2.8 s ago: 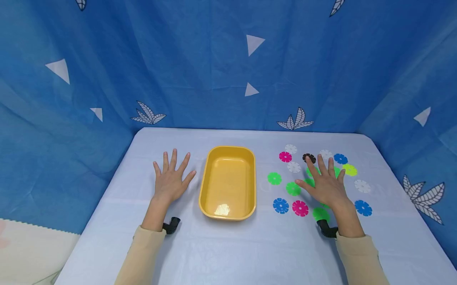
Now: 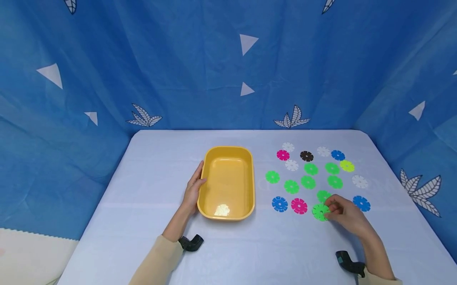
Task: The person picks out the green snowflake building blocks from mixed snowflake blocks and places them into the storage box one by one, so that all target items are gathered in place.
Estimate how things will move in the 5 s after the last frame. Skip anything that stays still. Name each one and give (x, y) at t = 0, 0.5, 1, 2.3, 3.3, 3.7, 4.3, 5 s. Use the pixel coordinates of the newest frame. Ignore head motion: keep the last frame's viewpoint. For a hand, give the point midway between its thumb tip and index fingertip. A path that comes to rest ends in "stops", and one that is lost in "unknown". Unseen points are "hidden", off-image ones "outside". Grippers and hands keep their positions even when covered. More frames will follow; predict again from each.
green snowflake block: (321, 212) (318, 197) (291, 169) (224, 162) (221, 166) stops
right hand: (326, 212) (324, 197) (299, 169) (228, 162) (224, 164) (225, 164) (252, 164) (282, 174)

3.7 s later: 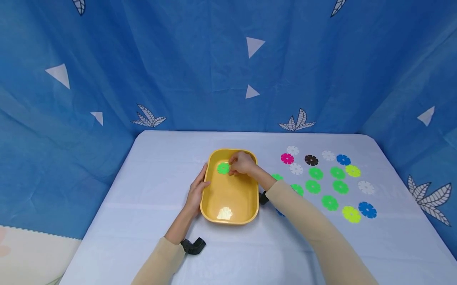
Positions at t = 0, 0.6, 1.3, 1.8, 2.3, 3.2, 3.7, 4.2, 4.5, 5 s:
green snowflake block: (277, 178) (277, 178) (277, 178) (277, 178) (277, 179) (275, 174) (276, 165) (255, 158) (242, 163) (226, 175)
right hand: (228, 166) (256, 166) (287, 177) (279, 181) (280, 181) (281, 174) (280, 165) (261, 158) (246, 163) (230, 174)

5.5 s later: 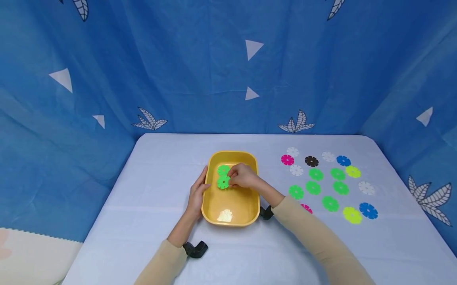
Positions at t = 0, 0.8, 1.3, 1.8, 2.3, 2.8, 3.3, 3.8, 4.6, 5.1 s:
green snowflake block: (296, 192) (296, 192) (296, 192) (296, 192) (296, 192) (296, 192) (296, 192) (296, 191) (296, 189) (294, 182)
right hand: (227, 182) (227, 183) (227, 182) (236, 178) (285, 183) (299, 187) (298, 191) (298, 193) (298, 190) (298, 181)

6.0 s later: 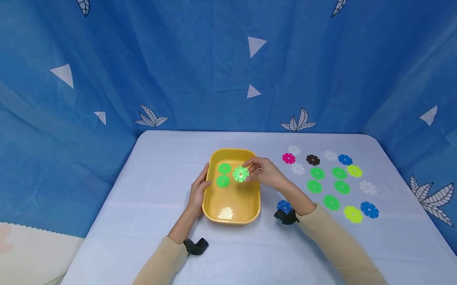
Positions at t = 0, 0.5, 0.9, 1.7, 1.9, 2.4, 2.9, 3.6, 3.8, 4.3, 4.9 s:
green snowflake block: (241, 174) (224, 191) (224, 194) stops
right hand: (245, 175) (226, 191) (226, 195) (225, 196) (226, 195) (224, 188) (259, 179) (318, 179) (319, 182) (317, 187) (318, 187)

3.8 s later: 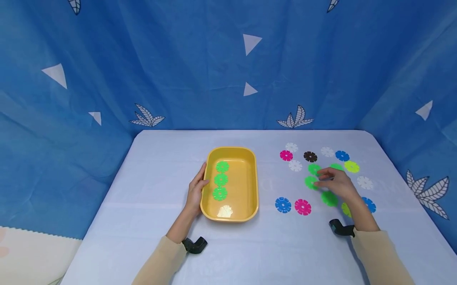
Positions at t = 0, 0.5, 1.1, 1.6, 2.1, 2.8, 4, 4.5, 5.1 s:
green snowflake block: (312, 182) (312, 182) (313, 182) (314, 182) (310, 177) (263, 173) (221, 207) stops
right hand: (317, 179) (315, 184) (315, 184) (318, 181) (315, 176) (267, 172) (224, 206) stops

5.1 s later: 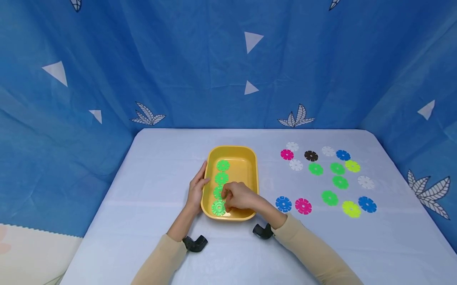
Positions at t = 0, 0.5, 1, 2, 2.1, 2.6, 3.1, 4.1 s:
green snowflake block: (330, 198) (330, 198) (330, 198) (330, 198) (330, 198) (331, 197) (327, 191) (269, 173)
right hand: (223, 204) (235, 191) (301, 191) (333, 197) (333, 198) (332, 199) (333, 190) (272, 170)

